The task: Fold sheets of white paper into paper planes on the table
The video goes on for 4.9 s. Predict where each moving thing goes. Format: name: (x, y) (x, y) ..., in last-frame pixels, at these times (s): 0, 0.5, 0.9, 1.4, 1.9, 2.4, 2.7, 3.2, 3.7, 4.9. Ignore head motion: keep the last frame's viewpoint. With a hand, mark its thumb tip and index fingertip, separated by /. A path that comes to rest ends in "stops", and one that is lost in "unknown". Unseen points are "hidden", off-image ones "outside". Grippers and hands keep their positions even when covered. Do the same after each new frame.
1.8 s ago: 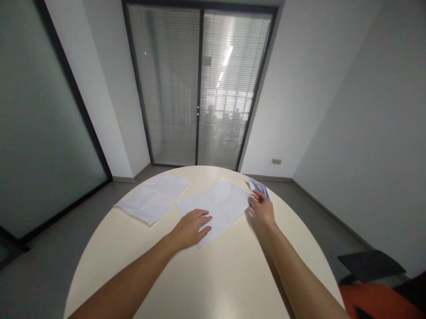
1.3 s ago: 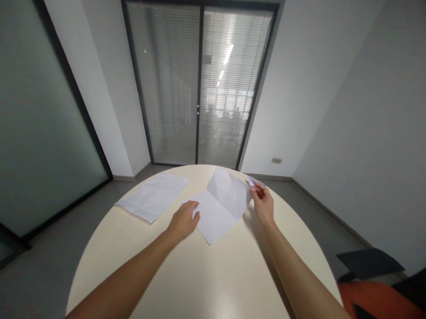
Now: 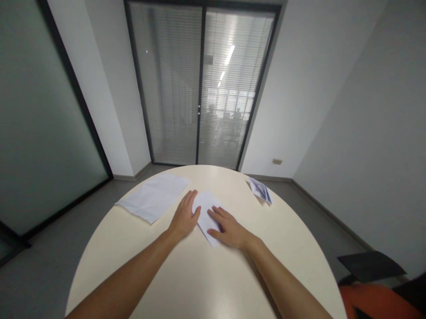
white paper sheet: (210, 218) (212, 227) (212, 226) (214, 228) (211, 227) (211, 221) (213, 222) (215, 221) stops
left hand: (198, 207)/(198, 193) (209, 229)/(210, 217) (206, 217)/(208, 217) (212, 223)/(211, 210) (207, 220)/(209, 207) (206, 218)/(206, 202) (211, 223)/(208, 208) (203, 212)/(206, 204) (200, 214)/(206, 210) (205, 226)/(217, 226)
right hand: (210, 231)/(209, 211) (215, 222)/(212, 214) (211, 230)/(206, 213) (218, 220)/(218, 206) (211, 220)/(211, 208) (214, 218)/(215, 205) (216, 217)/(216, 205) (228, 210)/(228, 201) (230, 216)/(231, 203) (224, 222)/(219, 212)

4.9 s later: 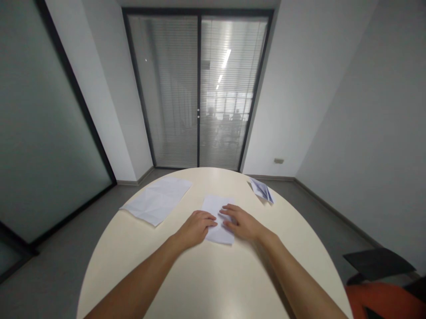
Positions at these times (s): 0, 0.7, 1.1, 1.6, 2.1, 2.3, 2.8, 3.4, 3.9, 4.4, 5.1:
left hand: (207, 227)/(219, 226) (215, 241)/(221, 230) (217, 247)/(221, 225) (217, 239)/(221, 221) (213, 230)/(218, 219) (211, 227)/(218, 220) (211, 225)/(215, 216) (208, 220)/(211, 213) (216, 236)/(216, 220) stops
right hand: (225, 222)/(220, 213) (226, 219)/(224, 207) (225, 215)/(228, 203) (221, 220)/(221, 207) (223, 222)/(223, 208) unknown

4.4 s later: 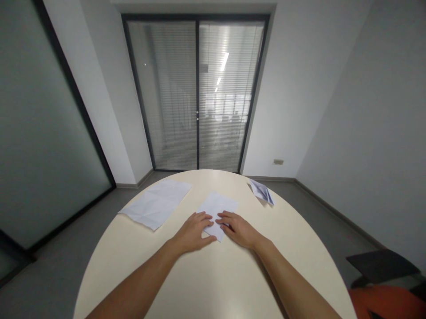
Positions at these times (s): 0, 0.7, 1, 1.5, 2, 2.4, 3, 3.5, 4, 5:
left hand: (215, 240)/(214, 225) (215, 239)/(214, 224) (215, 238)/(214, 224) (213, 235)/(214, 226) (209, 222)/(210, 226) (208, 221)/(208, 223) (204, 222)/(208, 218) (201, 223)/(210, 223) (207, 224)/(207, 217) (206, 223)/(210, 220)
right hand: (222, 226)/(215, 222) (223, 235)/(217, 232) (221, 249)/(216, 231) (221, 232)/(218, 232) (224, 228)/(225, 232) (227, 224)/(220, 207) (226, 226)/(216, 208) (224, 227)/(218, 224) (218, 241)/(209, 233) (218, 240)/(215, 221)

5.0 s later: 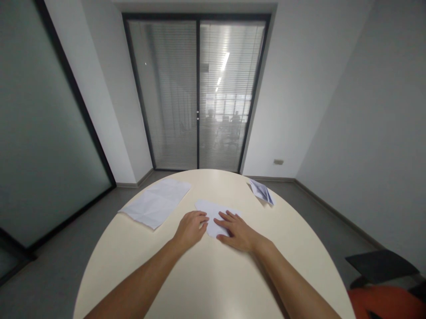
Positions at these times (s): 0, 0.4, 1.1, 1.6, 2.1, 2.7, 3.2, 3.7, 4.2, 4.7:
left hand: (206, 222)/(210, 219) (208, 225)/(210, 217) (207, 225)/(209, 215) (207, 224)/(208, 212) (206, 225)/(210, 216) (207, 225)/(212, 222) (213, 237)/(212, 227) (211, 227)/(213, 227) (209, 226)/(210, 228) (208, 226)/(215, 218)
right hand: (218, 239)/(215, 219) (217, 237)/(214, 218) (224, 247)/(219, 225) (229, 244)/(227, 234) (228, 244)/(223, 228) (228, 243)/(224, 229) (229, 238)/(226, 231) (227, 222)/(234, 234) (229, 220)/(232, 226) (229, 217)/(225, 207)

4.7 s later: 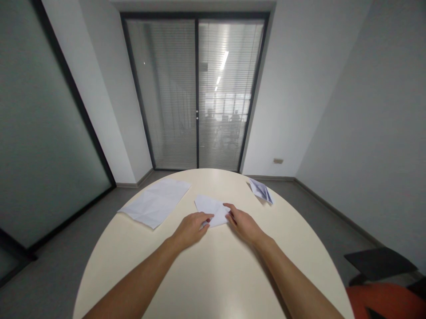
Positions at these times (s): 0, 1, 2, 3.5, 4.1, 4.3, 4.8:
white paper sheet: (214, 213) (213, 213) (214, 216) (214, 216) (213, 219) (214, 219) (213, 236)
left hand: (208, 225)/(214, 217) (207, 228)/(214, 223) (212, 238)/(216, 226) (211, 232)/(215, 225) (210, 237)/(216, 232) (211, 230)/(213, 230) (209, 231)/(214, 221)
right hand: (228, 216)/(224, 206) (225, 220)/(217, 215) (221, 225)/(215, 215) (222, 224)/(223, 211) (219, 230)/(211, 224) (221, 231)/(213, 225) (222, 235)/(213, 220)

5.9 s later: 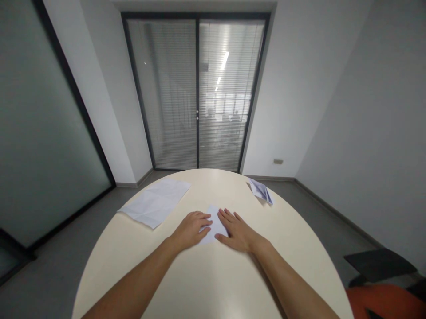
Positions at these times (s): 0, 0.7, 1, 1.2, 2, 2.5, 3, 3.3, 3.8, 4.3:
left hand: (209, 229)/(215, 224) (210, 226)/(212, 217) (210, 228)/(211, 220) (211, 228)/(211, 221) (210, 228)/(214, 224) (211, 239)/(215, 225) (210, 232)/(213, 223) (210, 231)/(213, 223) (209, 228)/(210, 220) (208, 221)/(206, 224)
right hand: (216, 237)/(217, 214) (214, 240)/(214, 215) (215, 235)/(218, 213) (215, 234)/(219, 212) (214, 235)/(215, 215) (215, 240)/(217, 213) (217, 238)/(218, 213) (218, 236)/(218, 213) (219, 227)/(214, 218) (224, 225)/(220, 221)

